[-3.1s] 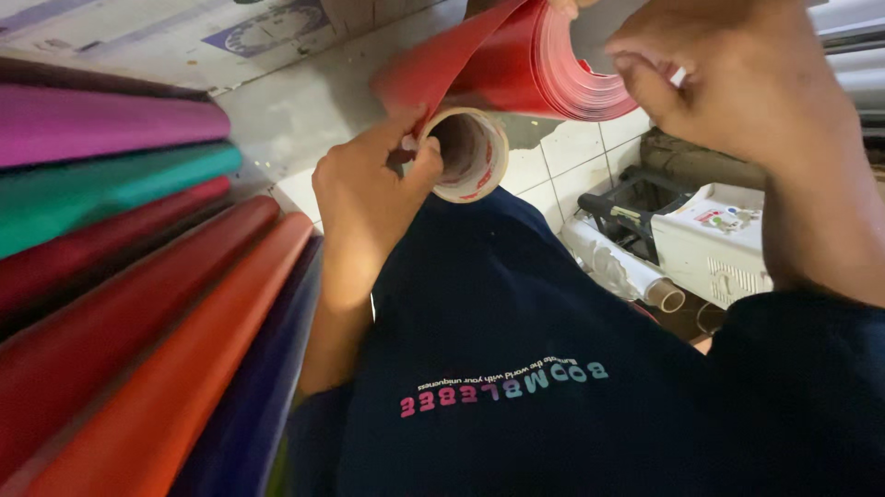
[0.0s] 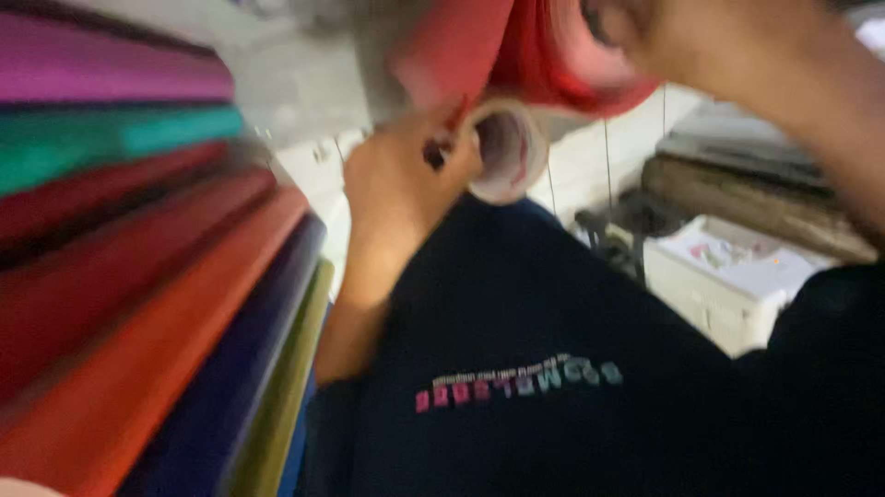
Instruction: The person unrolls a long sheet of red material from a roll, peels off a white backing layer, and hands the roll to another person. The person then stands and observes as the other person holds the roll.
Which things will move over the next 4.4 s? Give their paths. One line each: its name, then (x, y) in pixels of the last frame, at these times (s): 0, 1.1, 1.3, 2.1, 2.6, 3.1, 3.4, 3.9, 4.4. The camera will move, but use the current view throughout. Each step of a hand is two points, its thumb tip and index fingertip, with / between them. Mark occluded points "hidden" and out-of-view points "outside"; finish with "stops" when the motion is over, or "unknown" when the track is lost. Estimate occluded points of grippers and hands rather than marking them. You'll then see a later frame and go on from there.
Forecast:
red sheet roll: (546, 55) (558, 43) (559, 49) (557, 56) (574, 20) (531, 11) (513, 7) (484, 2) (587, 88)
long brown cardboard tube: (498, 149) (494, 160) (495, 159) (494, 164) (462, 134) (440, 125) (431, 121) (418, 115) (503, 184)
left hand: (470, 139)/(457, 103) (463, 146)/(448, 100) (464, 147)/(450, 101) (464, 150)/(451, 104) (411, 119)/(410, 94) unknown
right hand: (595, 7)/(613, 7) (638, 45)/(645, 43) (629, 51)/(622, 39) (716, 51)/(674, 40) (639, 200)/(627, 192) (590, 254)/(587, 247) (608, 271)/(607, 265) (606, 294)/(604, 288) (634, 243)/(634, 223)

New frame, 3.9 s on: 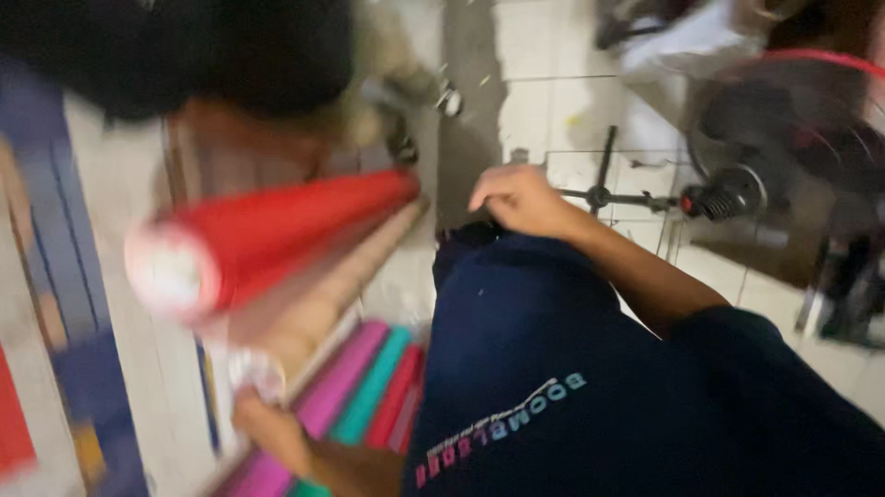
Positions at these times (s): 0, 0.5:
long brown cardboard tube: (325, 297) (313, 310)
left hand: (256, 393)/(245, 379) (273, 359)/(293, 362)
right hand: (495, 198)/(480, 204) (388, 207)/(365, 207)

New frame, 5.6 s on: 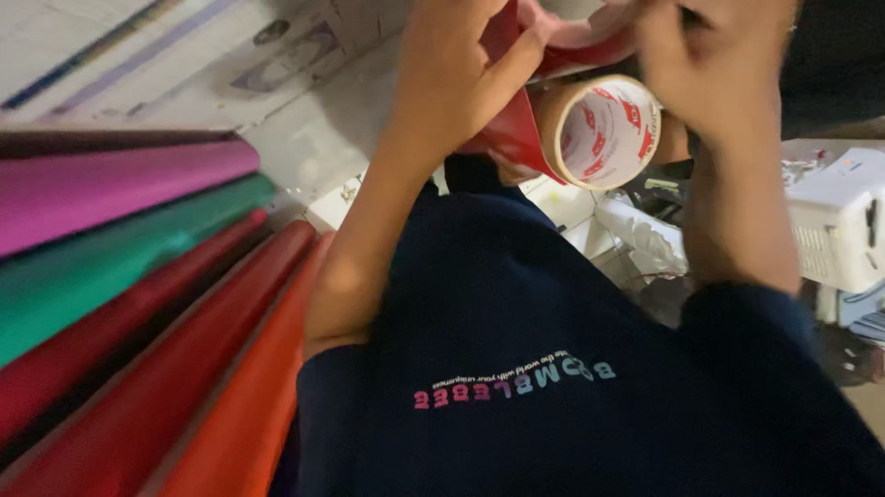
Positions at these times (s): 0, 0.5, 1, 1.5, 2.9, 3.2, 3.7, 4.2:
red sheet roll: (560, 41) (585, 43) (612, 25) (639, 7) (613, 10) (585, 3) (568, 11) (549, 4)
left hand: (539, 37)/(527, 3) (557, 39)/outside unknown

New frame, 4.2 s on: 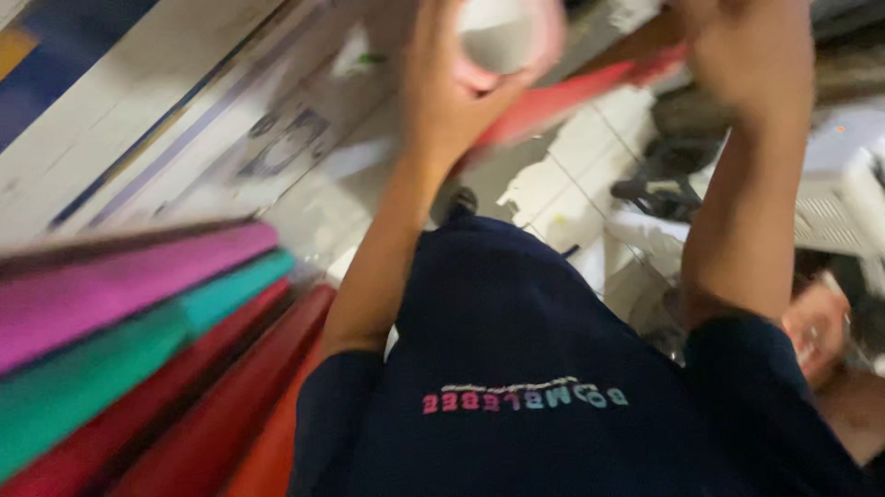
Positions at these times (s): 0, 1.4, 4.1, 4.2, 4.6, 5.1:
red sheet roll: (501, 48) (485, 96) (398, 136) (396, 129) (405, 112) (407, 133)
left hand: (526, 75)/outside (471, 93)/(435, 17) (320, 253)/(307, 226) (318, 250)/(304, 224) (317, 249)/(300, 218) (328, 245)/(310, 218)

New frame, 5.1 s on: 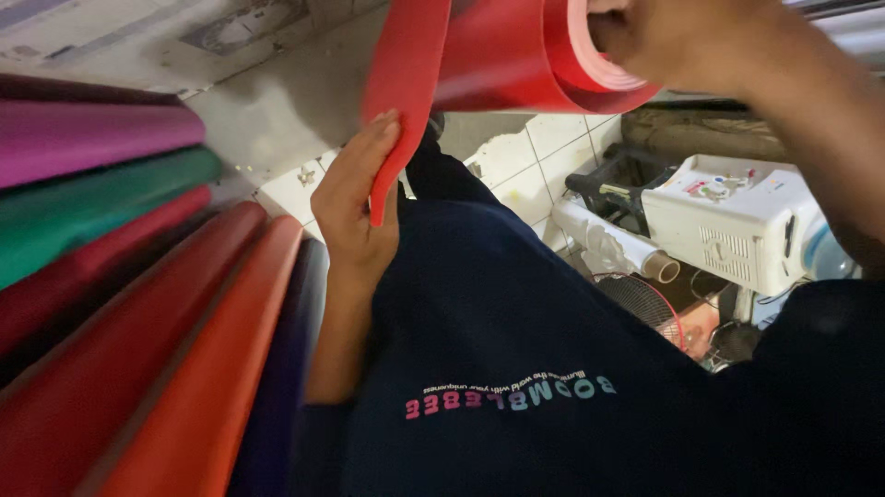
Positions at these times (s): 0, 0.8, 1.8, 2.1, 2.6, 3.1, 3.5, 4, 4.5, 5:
red sheet roll: (532, 58) (522, 55) (521, 55) (532, 51) (540, 48) (543, 39) (548, 36) (556, 38) (547, 33) (553, 18)
left hand: (397, 160)/(394, 123) (393, 169)/(391, 133) (410, 174)/(404, 133) (418, 170)/(412, 129) (432, 172)/(424, 131) (436, 176)/(427, 134) (437, 174)/(427, 135) (432, 177)/(426, 141) (441, 179)/(436, 139) (435, 175)/(430, 134)
right hand: (602, 25)/(601, 17) (607, 77)/(600, 49) (598, 21)/(576, 33) (598, 33)/(582, 24) (602, 26)/(599, 17) (592, 28)/(571, 16) (649, 38)/(620, 19) (676, 64)/(652, 51) (600, 1)/(602, 9) (630, 32)/(619, 24)

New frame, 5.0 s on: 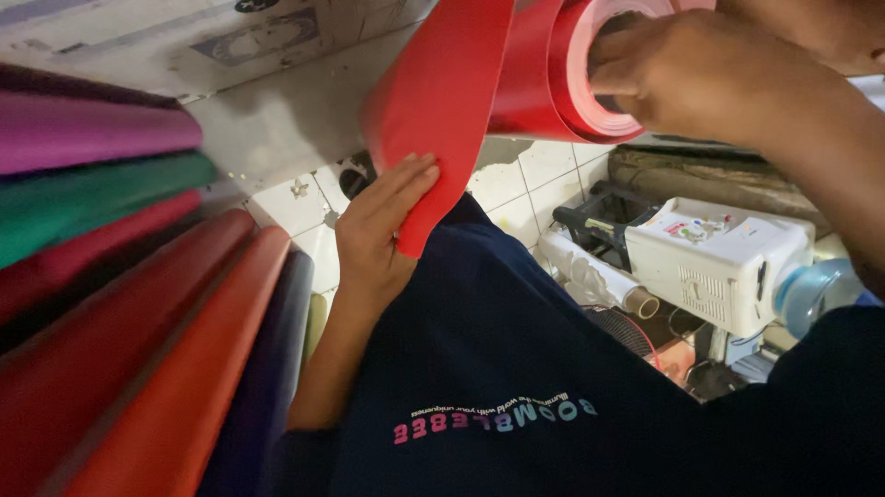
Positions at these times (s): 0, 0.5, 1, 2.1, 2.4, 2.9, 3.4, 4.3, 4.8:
red sheet roll: (553, 75) (552, 68) (557, 65) (556, 62) (565, 64) (575, 70) (551, 64) (510, 54) (534, 89)
left hand: (435, 203)/(435, 166) (439, 204)/(436, 165) (436, 201)/(434, 163) (441, 197)/(441, 159) (428, 197)/(430, 159) (406, 196)/(412, 159) (399, 166)/(393, 129) (354, 137)/(347, 108) (357, 131)/(356, 97)
right hand: (619, 92)/(611, 84) (610, 88)/(607, 77) (625, 82)/(618, 75) (613, 71)/(608, 44) (647, 59)/(614, 51) (736, 152)/(705, 175) (594, 177)/(578, 177) (548, 189)/(550, 178) (543, 191)/(538, 180)

